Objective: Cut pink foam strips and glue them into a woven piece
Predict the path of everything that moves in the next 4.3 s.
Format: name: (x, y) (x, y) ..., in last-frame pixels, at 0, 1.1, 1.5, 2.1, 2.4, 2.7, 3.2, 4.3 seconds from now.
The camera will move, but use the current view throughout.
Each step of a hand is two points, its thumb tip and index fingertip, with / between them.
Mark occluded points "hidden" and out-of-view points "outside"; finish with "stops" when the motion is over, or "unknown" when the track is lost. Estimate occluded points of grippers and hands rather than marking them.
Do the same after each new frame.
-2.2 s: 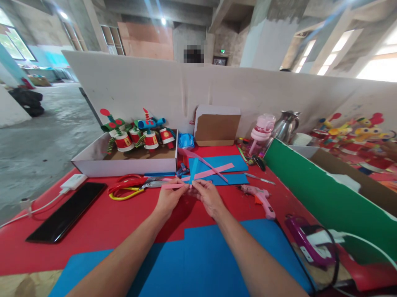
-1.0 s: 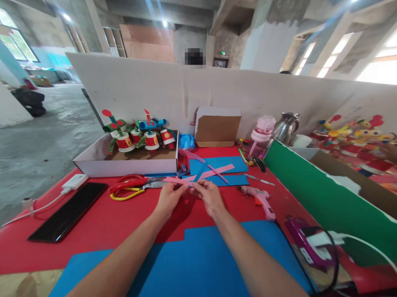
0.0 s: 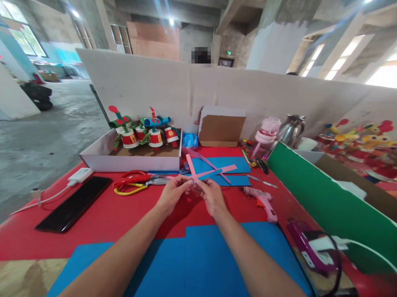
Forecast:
pink and blue woven strip piece: (195, 178) (189, 180) (195, 188) (196, 206) (191, 182) stops
left hand: (195, 181)/(192, 183) (193, 180)/(188, 185) (198, 189)/(194, 192) (200, 207)/(193, 207) (196, 185)/(189, 188) stops
right hand: (195, 179)/(198, 182) (203, 173)/(205, 180) (199, 180)/(197, 183) (208, 174)/(212, 176) (201, 178)/(205, 180) (193, 186)/(194, 184) (193, 184)/(194, 185) (191, 183)/(192, 184)

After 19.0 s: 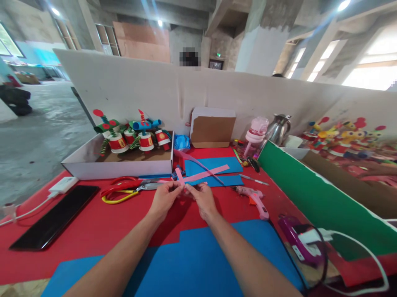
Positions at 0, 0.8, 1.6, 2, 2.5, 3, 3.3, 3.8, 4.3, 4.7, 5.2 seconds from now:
left hand: (187, 184)/(184, 190) (189, 186)/(186, 191) (188, 188)/(184, 190) (188, 186)/(185, 189) (187, 186)/(184, 188) (185, 184)/(182, 185) (185, 185)/(183, 188) (186, 186)/(181, 188) (188, 186)/(182, 189) (183, 180)/(179, 182) (186, 183)/(182, 189)

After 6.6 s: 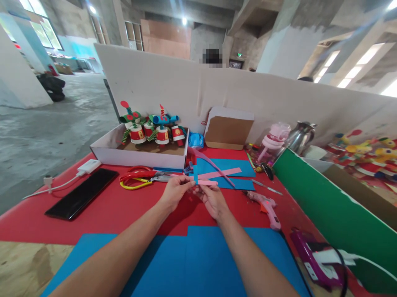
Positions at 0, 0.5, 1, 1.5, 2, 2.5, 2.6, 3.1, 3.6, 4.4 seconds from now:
left hand: (199, 182)/(196, 185) (200, 182)/(195, 185) (200, 183)/(196, 184) (200, 185)/(197, 183) (199, 184)/(194, 186) (198, 182)/(191, 185) (198, 182)/(193, 184) (198, 184)/(192, 188) (199, 182)/(193, 185) (185, 171)/(182, 176)
right hand: (199, 182)/(198, 184) (198, 182)/(198, 181) (196, 182)/(197, 182) (198, 180)/(200, 182) (195, 182)/(197, 186) (195, 182)/(197, 187) (196, 181)/(199, 186) (193, 184)/(196, 189) stops

